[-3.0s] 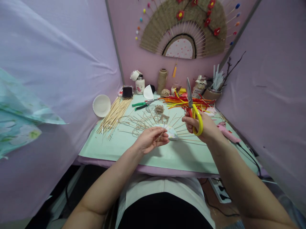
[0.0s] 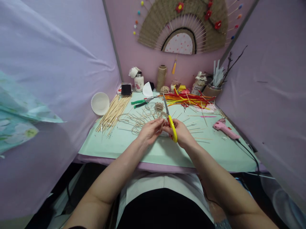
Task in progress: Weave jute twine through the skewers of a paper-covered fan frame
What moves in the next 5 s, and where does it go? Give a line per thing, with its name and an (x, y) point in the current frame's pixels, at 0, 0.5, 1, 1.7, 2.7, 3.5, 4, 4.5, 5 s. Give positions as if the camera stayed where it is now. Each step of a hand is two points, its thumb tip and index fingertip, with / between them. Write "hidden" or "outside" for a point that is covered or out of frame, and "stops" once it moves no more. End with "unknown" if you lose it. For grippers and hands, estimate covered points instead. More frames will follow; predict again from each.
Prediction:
red and yellow scissors: (170, 119) (176, 117) (185, 111) (184, 112) (185, 110) (186, 116) (171, 138) (197, 122) (213, 156)
left hand: (165, 119)/(163, 120) (166, 121)/(164, 120) (170, 130)/(168, 129) (171, 127)/(172, 129) (173, 121)/(170, 127) (162, 117)/(162, 123) (153, 115)/(155, 119) (156, 122)/(156, 127) (151, 125)/(154, 125)
right hand: (160, 128)/(167, 124) (166, 123)/(173, 123) (172, 119)/(180, 117) (171, 119)/(178, 118) (172, 119)/(180, 117) (179, 120)/(177, 122) (171, 133)/(165, 146) (195, 121)/(188, 131) (215, 156)/(213, 153)

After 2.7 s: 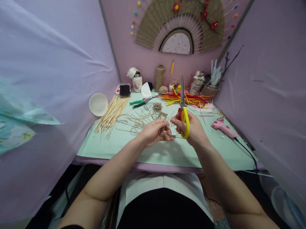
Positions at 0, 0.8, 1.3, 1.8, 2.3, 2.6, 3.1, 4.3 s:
red and yellow scissors: (183, 110) (184, 116) (169, 138) (195, 122) (211, 156) (204, 145) (200, 146) (200, 146)
long tangled jute twine: (137, 123) (134, 124) (131, 122) (134, 123) (136, 124) (136, 125) (134, 127) (128, 120)
left hand: (171, 121)/(168, 127) (161, 117)/(161, 123) (152, 115)/(153, 120) (154, 122)/(155, 127) (149, 125)/(153, 125) (156, 130)/(156, 135) (158, 148)/(161, 154) (144, 148)/(146, 150)
right hand: (170, 119)/(178, 117) (177, 120)/(175, 122) (170, 134)/(164, 146) (193, 121)/(186, 130) (214, 155)/(211, 152) (207, 144)/(203, 140) (155, 143)/(157, 147) (121, 105)/(123, 108)

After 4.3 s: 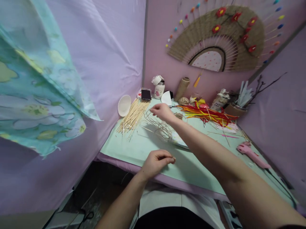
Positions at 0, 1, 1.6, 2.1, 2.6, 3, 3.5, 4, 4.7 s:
long tangled jute twine: (158, 126) (155, 129) (166, 71) (256, 52) (230, 85) (218, 101) (203, 120) stops
curly jute twine strand: (178, 116) (178, 116) (178, 116) (178, 116) (178, 116) (183, 124) (182, 116) (186, 121) (210, 109)
left hand: (175, 159)/(175, 162) (187, 164)/(187, 164) (187, 165)/(186, 164) (187, 164)/(187, 164) (187, 164)/(188, 164) (188, 165)/(187, 165) (187, 165)/(187, 165) (187, 164)/(187, 165) (184, 134)/(183, 135)
right hand: (150, 109)/(151, 112) (158, 127)/(158, 128) (168, 59)/(169, 60) (270, 36)/(271, 38) unknown

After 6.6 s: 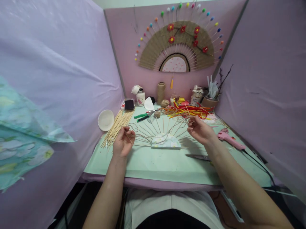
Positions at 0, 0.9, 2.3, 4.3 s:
red and yellow scissors: (207, 158) (207, 158) (207, 158) (192, 188)
curly jute twine strand: (158, 135) (145, 138) (151, 138) (161, 143)
left hand: (123, 127)/(124, 128) (124, 126)/(126, 126) (159, 140)/(159, 140) (134, 125)/(135, 126)
right hand: (194, 114)/(193, 118) (252, 114)/(262, 109) (161, 144)/(161, 151) (190, 183)/(187, 195)

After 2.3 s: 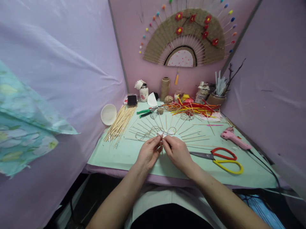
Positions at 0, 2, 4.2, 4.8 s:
red and yellow scissors: (215, 158) (198, 187) (234, 158) (233, 160)
curly jute twine strand: (154, 133) (160, 136) (159, 139) (157, 138)
left hand: (161, 136)/(161, 136) (137, 120)/(137, 121) (136, 137)/(137, 138) (139, 138)/(139, 139)
right hand: (163, 140)/(163, 147) (192, 180)/(187, 191) (236, 160)/(241, 163) (169, 143)/(167, 140)

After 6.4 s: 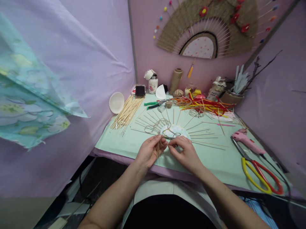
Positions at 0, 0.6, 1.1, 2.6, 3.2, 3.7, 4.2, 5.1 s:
red and yellow scissors: (250, 162) (250, 162) (250, 162) (219, 175) (166, 154) (167, 153) (226, 151) (246, 160)
curly jute twine strand: (161, 129) (161, 129) (161, 128) (169, 128) (165, 128) (166, 128) (163, 129) (160, 127)
left hand: (162, 136)/(162, 136) (170, 141)/(170, 143) (172, 143)/(172, 145) (150, 106)/(149, 108) (142, 114)/(141, 116) (146, 117)/(144, 119) (140, 122)/(138, 124) (147, 128)/(146, 129)
right hand: (170, 145)/(170, 148) (171, 140)/(170, 142) (171, 140)/(171, 143) (218, 185)/(196, 178) (164, 151)/(159, 163) (162, 149)/(158, 161) (222, 155)/(227, 156) (166, 125)/(168, 128)

